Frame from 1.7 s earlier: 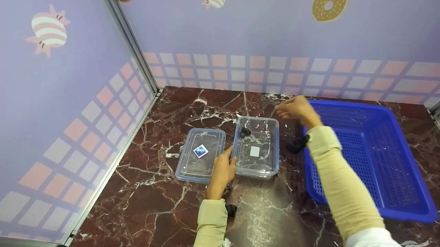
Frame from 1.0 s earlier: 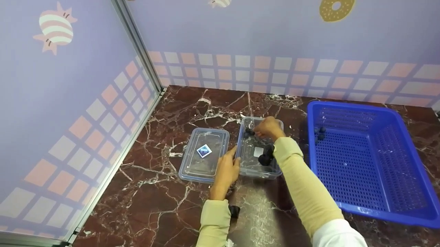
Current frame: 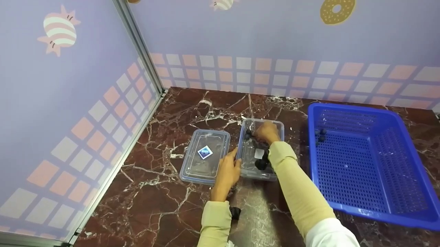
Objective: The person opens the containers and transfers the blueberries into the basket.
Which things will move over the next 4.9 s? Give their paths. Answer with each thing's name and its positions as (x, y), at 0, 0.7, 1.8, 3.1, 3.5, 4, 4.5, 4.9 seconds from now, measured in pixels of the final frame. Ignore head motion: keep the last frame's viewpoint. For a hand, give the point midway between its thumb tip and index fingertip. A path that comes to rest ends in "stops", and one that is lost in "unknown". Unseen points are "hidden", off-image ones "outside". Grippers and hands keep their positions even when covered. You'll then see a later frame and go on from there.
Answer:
dark blueberry: hidden hidden (264, 116) (317, 110) (328, 125) (332, 139) (332, 138) (331, 135)
right hand: (253, 133) (253, 132) (262, 113) (316, 108) (327, 122) (331, 135) (331, 135) (330, 121)

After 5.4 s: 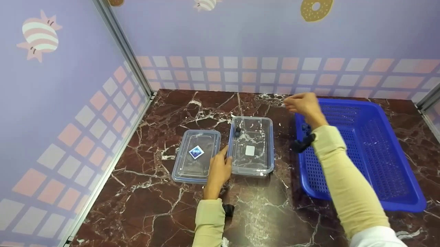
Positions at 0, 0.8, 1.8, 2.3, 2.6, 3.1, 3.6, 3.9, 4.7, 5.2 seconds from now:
dark blueberry: (237, 134) (237, 134) (237, 134) (237, 134) (237, 135) (237, 135) (262, 116) (295, 111) (320, 136) (316, 137)
right hand: (283, 98) (243, 123) (237, 132) (235, 133) (235, 134) (236, 133) (261, 114) (294, 109) (318, 132) (317, 133)

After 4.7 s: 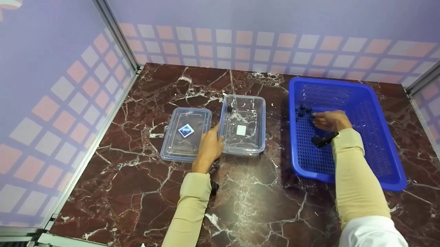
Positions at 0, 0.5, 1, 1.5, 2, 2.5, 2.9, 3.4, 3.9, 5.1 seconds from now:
dark blueberry: (230, 108) (230, 108) (230, 108) (230, 108) (230, 108) (230, 108) (230, 108) (229, 109) (243, 94) hidden
right hand: (310, 113) (309, 115) (306, 94) (266, 84) (240, 98) (232, 104) (227, 107) (226, 107) (241, 91) unknown

